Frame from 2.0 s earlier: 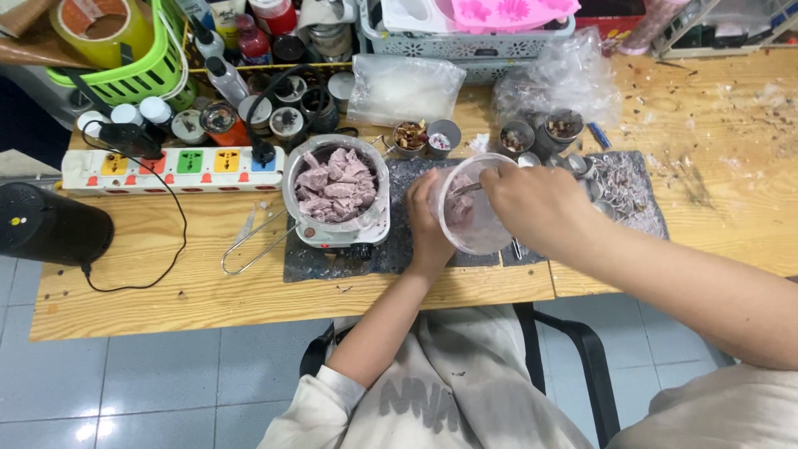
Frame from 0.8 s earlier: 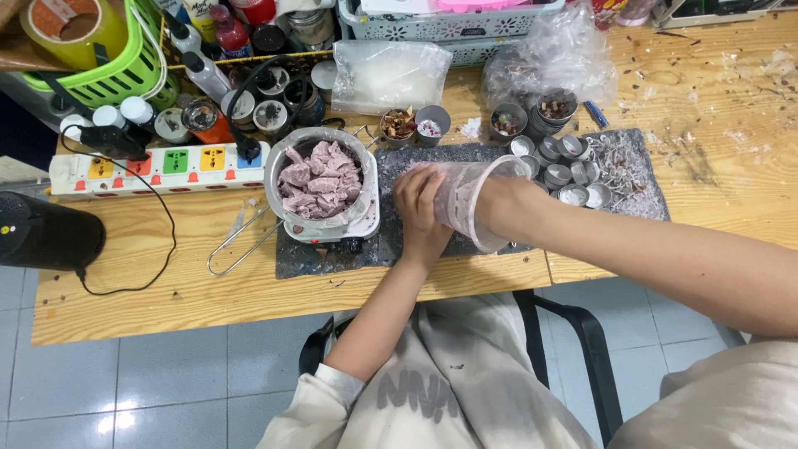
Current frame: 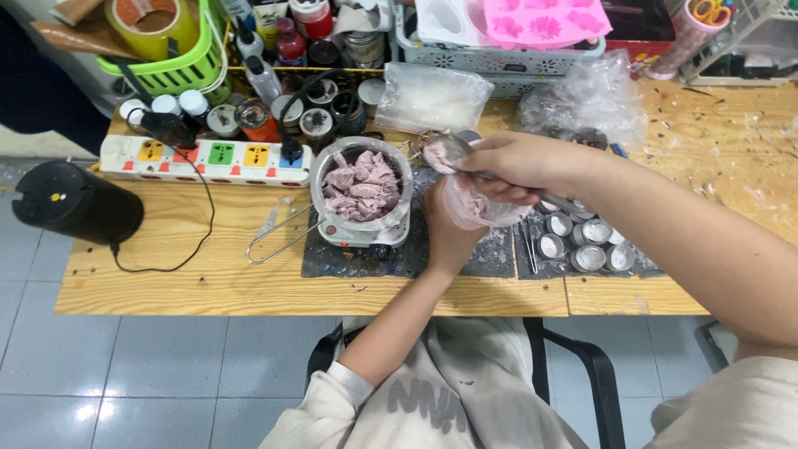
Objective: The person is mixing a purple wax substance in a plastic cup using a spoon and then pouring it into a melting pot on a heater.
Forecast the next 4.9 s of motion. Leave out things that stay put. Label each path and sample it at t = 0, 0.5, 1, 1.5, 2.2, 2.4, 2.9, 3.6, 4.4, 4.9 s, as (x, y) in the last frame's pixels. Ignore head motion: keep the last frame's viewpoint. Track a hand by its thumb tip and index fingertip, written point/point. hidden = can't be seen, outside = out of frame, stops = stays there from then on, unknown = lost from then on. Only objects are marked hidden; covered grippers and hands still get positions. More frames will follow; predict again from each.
clear plastic cup with purple wax: (481, 202) (492, 189) (493, 211) (506, 217) (499, 211) (496, 201) (486, 200) (502, 224) stops
metal spoon: (496, 176) (413, 150) hidden hidden hidden (513, 213) (408, 150) hidden hidden hidden
left hand: (492, 220)/(449, 177) (501, 222)/(453, 174) (496, 223)/(455, 183) (502, 232)/(478, 189) (505, 230)/(470, 187) (499, 226)/(459, 179) (503, 222)/(464, 177) (507, 229)/(470, 189) (505, 230)/(482, 195) (508, 231)/(484, 192)
right hand: (461, 165)/(471, 187) (405, 169)/(395, 142) (526, 183)/(530, 176) (525, 232)/(525, 219) (499, 225)/(497, 233) (507, 214)/(500, 233) (419, 164)/(418, 155) (538, 185)/(532, 169) (519, 228)/(520, 215) (515, 227)/(517, 218)

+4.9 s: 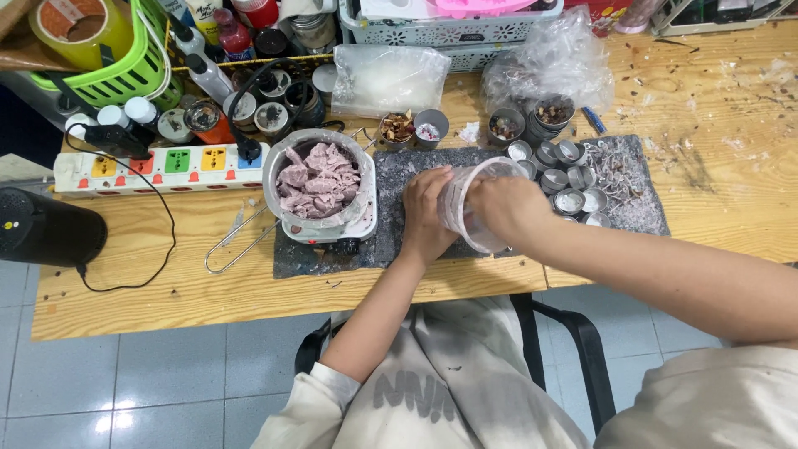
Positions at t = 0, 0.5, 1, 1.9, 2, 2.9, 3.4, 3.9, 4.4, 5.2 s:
clear plastic cup with purple wax: (476, 205) (480, 201) (481, 199) (473, 194) (466, 186) (458, 162) (450, 186) (462, 165) (462, 171) (488, 187)
metal spoon: hidden hidden hidden hidden hidden (365, 135) (364, 140) (357, 150) (359, 168) (362, 176)
left hand: (479, 214)/(448, 177) (476, 216)/(444, 175) (482, 213)/(449, 181) (476, 206)/(438, 173) (475, 203)/(428, 170) (472, 206)/(435, 167) (471, 207)/(415, 169) (473, 209)/(430, 162) (473, 208)/(417, 165) (487, 218)/(453, 169)
right hand: (487, 209)/(489, 199) (495, 209)/(501, 202) (480, 217)/(489, 201) (447, 200)/(450, 205) (452, 194)/(463, 209) (360, 162)/(345, 134) (366, 160)/(350, 132) (363, 176)/(330, 156) (377, 180)/(332, 155) (470, 239)/(540, 145)

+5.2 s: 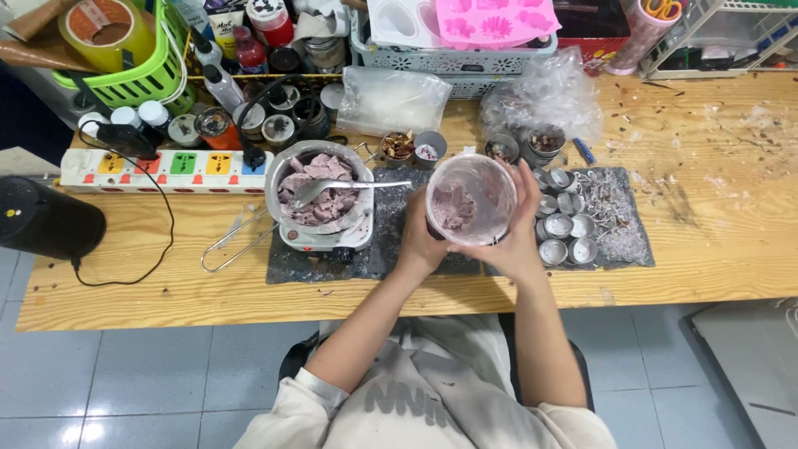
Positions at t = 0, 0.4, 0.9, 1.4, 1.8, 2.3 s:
clear plastic cup with purple wax: (470, 201) (482, 195) (486, 166) (506, 130) (487, 92) (482, 101)
left hand: (470, 232)/(438, 182) (466, 230)/(429, 171) (456, 217)/(435, 180) (452, 215)/(438, 188) (455, 221)/(441, 188) (465, 201)/(437, 156)
right hand: (450, 250)/(518, 163) (460, 227)/(514, 178) (517, 160)/(526, 143) (515, 138)/(538, 124) (470, 107)/(495, 96) (473, 112)/(498, 102)

